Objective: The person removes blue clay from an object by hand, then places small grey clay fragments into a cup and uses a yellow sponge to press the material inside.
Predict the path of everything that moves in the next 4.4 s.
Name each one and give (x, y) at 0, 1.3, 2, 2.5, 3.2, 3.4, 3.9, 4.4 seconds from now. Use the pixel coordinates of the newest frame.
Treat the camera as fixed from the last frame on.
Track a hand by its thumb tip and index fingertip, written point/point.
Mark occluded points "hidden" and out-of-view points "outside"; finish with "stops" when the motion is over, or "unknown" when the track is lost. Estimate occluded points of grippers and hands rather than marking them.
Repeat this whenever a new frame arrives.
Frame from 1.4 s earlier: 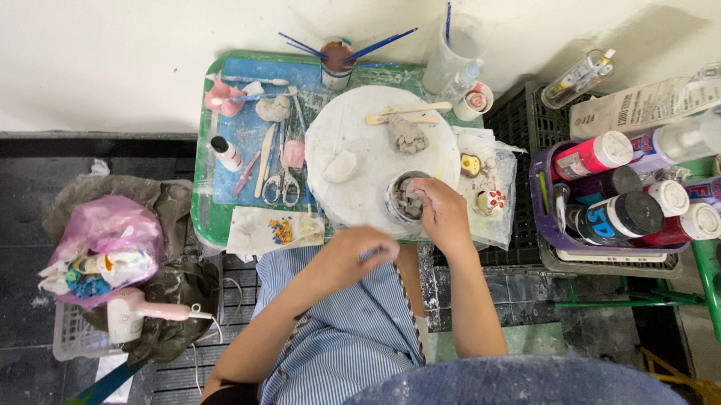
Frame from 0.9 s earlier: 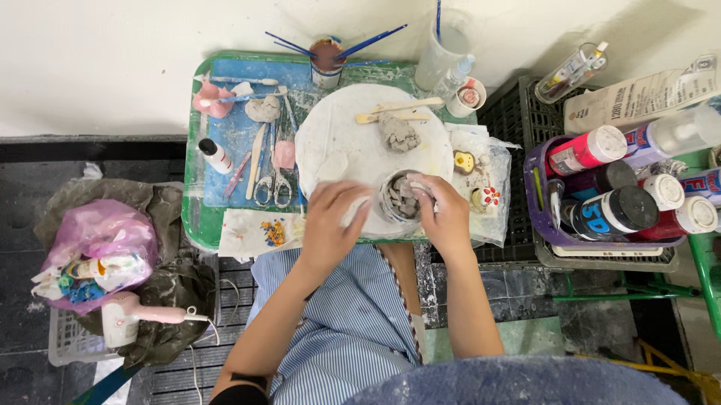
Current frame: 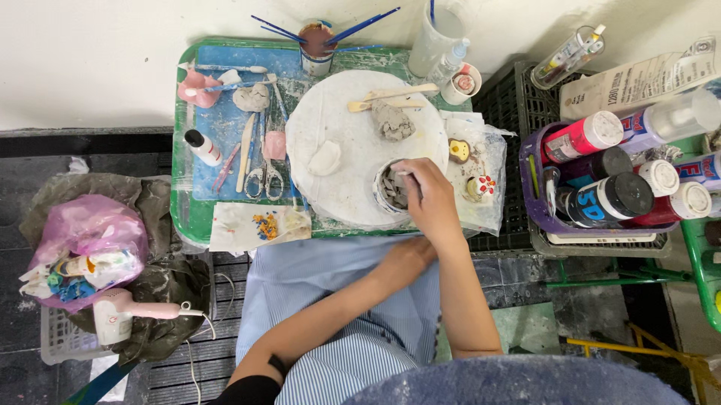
left hand: (427, 257)/(437, 244) (344, 242)/(345, 236) (385, 238)/(386, 227) (334, 174)/(318, 141) (330, 175)/(321, 154) (373, 195)/(367, 171) (387, 181)/(391, 171) (380, 178)/(381, 155)
right hand: (406, 176)/(397, 165) (397, 184)/(393, 172) (402, 182)/(400, 171) (370, 218)/(390, 171) (388, 185)/(395, 173) (389, 177)/(392, 169) (406, 177)/(407, 168) (390, 183)/(393, 159)

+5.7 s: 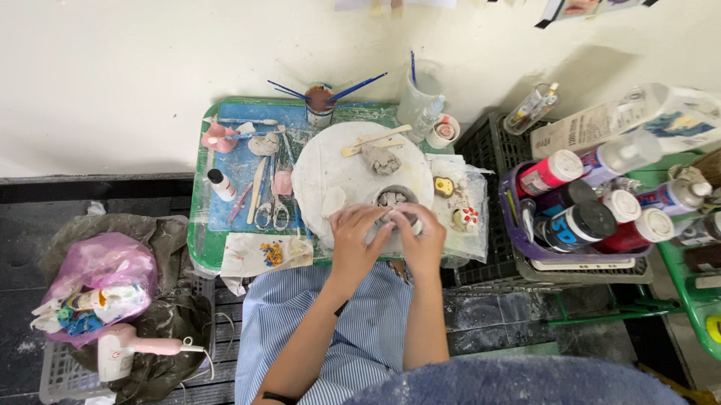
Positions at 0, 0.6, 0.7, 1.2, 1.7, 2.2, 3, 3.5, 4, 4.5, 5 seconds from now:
flat whitish clay piece: (332, 201) (332, 201) (332, 201) (332, 201) (332, 201) hidden hidden hidden hidden (325, 208) (380, 208)
left hand: (390, 226)/(386, 210) (387, 231)/(385, 222) (388, 231)/(386, 221) (386, 228)/(386, 214) (383, 224)/(384, 211) (345, 195)/(334, 174) (333, 204)/(328, 183) (322, 208)/(319, 190) (344, 208)/(338, 190) (336, 204)/(332, 189) (379, 219)/(376, 198)
right hand: (397, 214)/(401, 208) (394, 220)/(393, 216) (397, 218)/(396, 213) (396, 220)/(391, 214) (392, 220)/(389, 212) (390, 214)/(387, 210) (381, 211)/(380, 197) (364, 220)/(365, 210) (384, 210)/(379, 201) (379, 216)/(377, 194) (396, 217)/(395, 205)

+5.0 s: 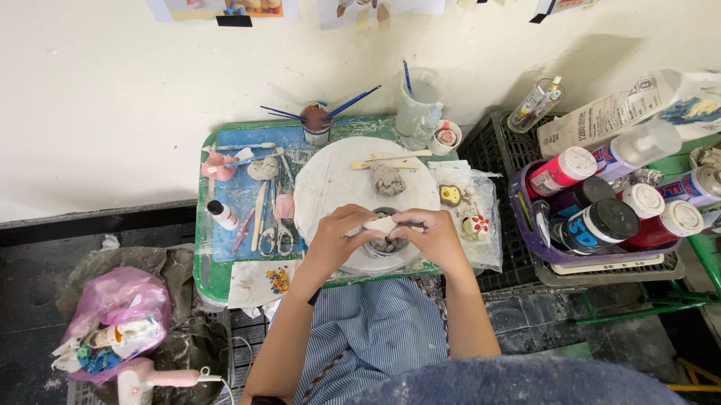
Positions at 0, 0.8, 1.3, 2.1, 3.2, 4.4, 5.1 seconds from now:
flat whitish clay piece: (380, 225) (362, 225) (367, 230) (352, 222) (339, 224) (386, 214) (383, 227)
left hand: (379, 237)/(374, 217) (371, 235)/(362, 217) (375, 237)/(365, 222) (353, 224)/(343, 211) (343, 227)/(337, 214) (378, 224)/(375, 208) (384, 231)/(383, 216)
right hand: (396, 232)/(395, 220) (387, 233)/(384, 208) (388, 228)/(386, 217) (371, 225)/(372, 213) (368, 224)/(365, 209) (395, 220)/(395, 205) (394, 231)/(389, 212)

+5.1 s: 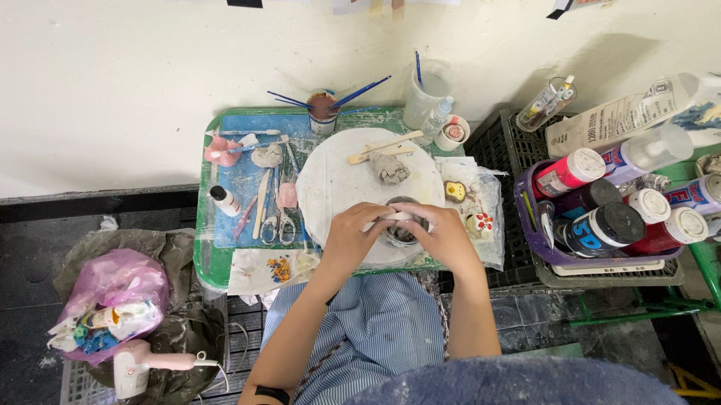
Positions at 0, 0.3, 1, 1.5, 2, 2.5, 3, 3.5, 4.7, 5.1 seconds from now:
flat whitish clay piece: (390, 218) (394, 215) (405, 213) (399, 210) (399, 220) (394, 216) (392, 213) (411, 220) hidden hidden
left hand: (390, 222)/(390, 208) (388, 217)/(389, 208) (396, 221)/(395, 204) (386, 220)/(385, 209) (392, 231)/(390, 217) (389, 221)/(386, 214) (385, 222)/(386, 214) (394, 236)/(390, 211) (382, 229)/(382, 212) (387, 239)/(383, 227)
right hand: (400, 223)/(396, 204) (405, 218)/(402, 200) (411, 217)/(410, 205) (403, 215)/(407, 200) (402, 227)/(397, 208) (403, 219)/(403, 208) (400, 219)/(404, 207) (408, 224)/(409, 211) (414, 221)/(413, 204) (398, 231)/(399, 220)

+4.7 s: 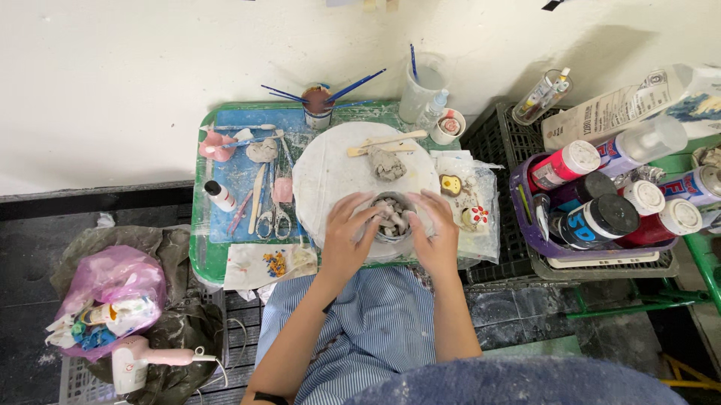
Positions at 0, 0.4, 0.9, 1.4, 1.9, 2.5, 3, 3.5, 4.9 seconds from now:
small cup of grey clay fragments: (391, 217) (391, 217) (378, 221) (370, 220) (348, 202) (362, 195) (360, 188) stops
round white turntable: (366, 192) (366, 192) (366, 193) (365, 194) (367, 189) (376, 181) stops
left hand: (379, 224)/(379, 207) (384, 234)/(380, 222) (389, 253)/(370, 224) (382, 247)/(351, 197) (370, 225)/(328, 180) (347, 198)/(334, 171) (322, 171)/(326, 159) (319, 159)/(321, 151) (323, 172)/(318, 160)
right hand: (411, 215)/(410, 198) (396, 226)/(396, 215) (394, 231)/(388, 223) (377, 247)/(375, 226) (426, 223)/(423, 208) (430, 166)/(429, 153) (424, 132)/(416, 132) (427, 151)/(419, 138) (443, 46)/(444, 41)

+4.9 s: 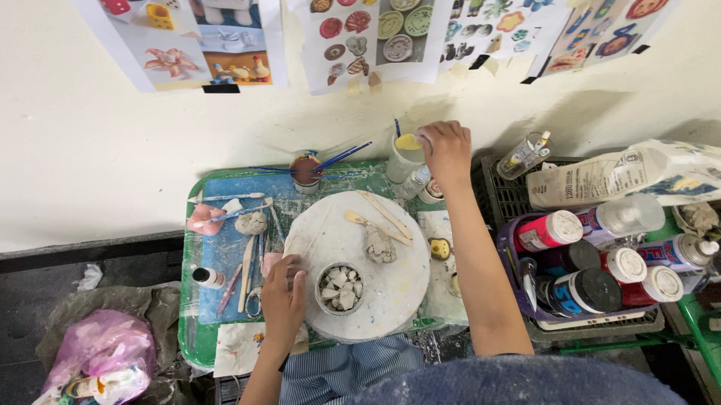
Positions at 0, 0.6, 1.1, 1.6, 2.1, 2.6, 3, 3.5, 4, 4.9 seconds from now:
round yellow sponge: (408, 142) (400, 166) (398, 168) (408, 144) (420, 137) (421, 138) (421, 138) (377, 222) (351, 275) (340, 294)
left hand: (300, 272)/(295, 258) (301, 273)/(295, 258) (302, 274)/(294, 259) (310, 282)/(295, 258) (314, 282)/(298, 259) (315, 281)/(298, 258) (316, 281)/(298, 259) (316, 285)/(298, 262) (319, 301)/(316, 270) (362, 321)/(323, 271)
right hand: (419, 139)/(419, 135) (408, 155)/(409, 152) (407, 158)/(408, 157) (420, 132)/(423, 129) (441, 127)/(440, 127) (442, 128)/(440, 127) (443, 128)/(440, 130) (405, 202)/(397, 201) (361, 245)/(360, 244) (344, 243)/(335, 258)

